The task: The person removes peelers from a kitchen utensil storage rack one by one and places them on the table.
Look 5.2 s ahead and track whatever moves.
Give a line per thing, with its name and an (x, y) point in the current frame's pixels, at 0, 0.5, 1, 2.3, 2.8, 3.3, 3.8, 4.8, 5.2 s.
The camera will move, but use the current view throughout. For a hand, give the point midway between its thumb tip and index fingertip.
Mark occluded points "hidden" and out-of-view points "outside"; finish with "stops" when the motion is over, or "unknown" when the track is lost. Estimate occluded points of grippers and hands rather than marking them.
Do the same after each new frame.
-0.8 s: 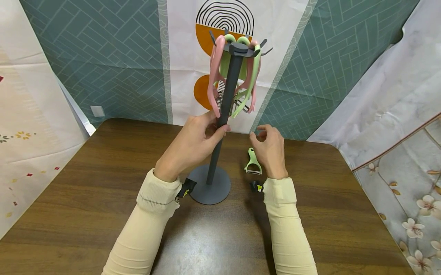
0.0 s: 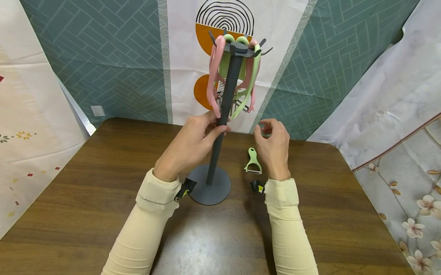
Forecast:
pink peeler: (215, 76) (219, 77) (216, 77) (219, 76) (221, 76) (222, 77) (224, 77) (234, 79) (237, 79)
right hand: (257, 125) (255, 124) (255, 124) (251, 126) (250, 126) (248, 126) (250, 124) (252, 120) (252, 119)

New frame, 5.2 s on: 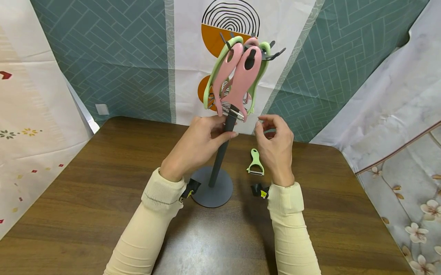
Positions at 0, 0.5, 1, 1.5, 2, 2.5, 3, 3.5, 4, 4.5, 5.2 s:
right hand: (257, 120) (254, 121) (251, 122) (249, 123) (248, 123) (243, 125) stops

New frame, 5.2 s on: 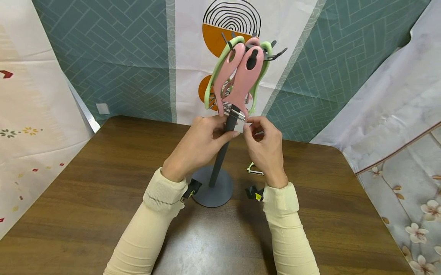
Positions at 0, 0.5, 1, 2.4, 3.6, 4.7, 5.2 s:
dark gray utensil rack with hanging peelers: (232, 124) (233, 125) (235, 125) (243, 131) (246, 133) (252, 136) (252, 136)
pink peeler: (245, 80) (248, 83) (252, 83) (276, 93) (284, 94) (298, 102) (297, 101)
left hand: (236, 132) (238, 132) (240, 134) (246, 142) (247, 145) (252, 146) (253, 146)
right hand: (243, 123) (248, 120) (256, 118) (274, 117) (276, 122) stops

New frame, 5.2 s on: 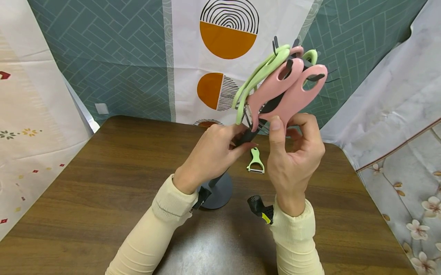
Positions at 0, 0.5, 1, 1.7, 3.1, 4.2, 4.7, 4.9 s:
pink peeler: (295, 99) (302, 95) (301, 95) (302, 94) (304, 100) (307, 100) (313, 100) (317, 100)
right hand: (275, 119) (294, 115) (286, 115) (297, 104) (302, 101) (300, 104) (305, 105) (309, 106)

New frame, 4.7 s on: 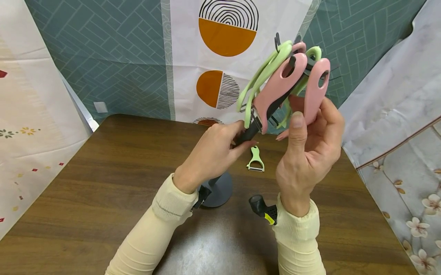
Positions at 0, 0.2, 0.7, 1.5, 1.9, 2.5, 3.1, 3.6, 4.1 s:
dark gray utensil rack with hanging peelers: (252, 131) (250, 130) (249, 130) (248, 130) (247, 129) (246, 129) (246, 129) (244, 128) (241, 127)
right hand: (306, 102) (309, 104) (310, 106) (306, 106) (303, 107) (298, 108) (299, 108) (300, 108) (304, 106)

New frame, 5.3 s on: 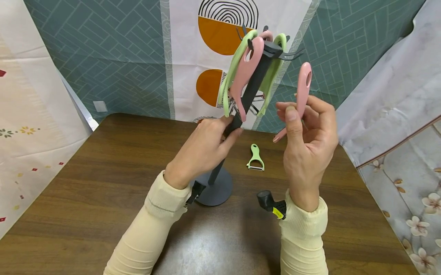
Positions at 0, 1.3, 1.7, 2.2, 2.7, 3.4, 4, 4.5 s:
dark gray utensil rack with hanging peelers: (235, 124) (226, 120) stops
pink peeler: (302, 99) (291, 104) (289, 105) (278, 108) (266, 112) (270, 123) (273, 129) (274, 135)
left hand: (236, 134) (229, 124) (227, 128) (225, 130) (224, 131) (225, 132) (225, 125) (226, 129)
right hand: (293, 104) (283, 107) (282, 107) (271, 107) (260, 109) (267, 121) (269, 130) (271, 136)

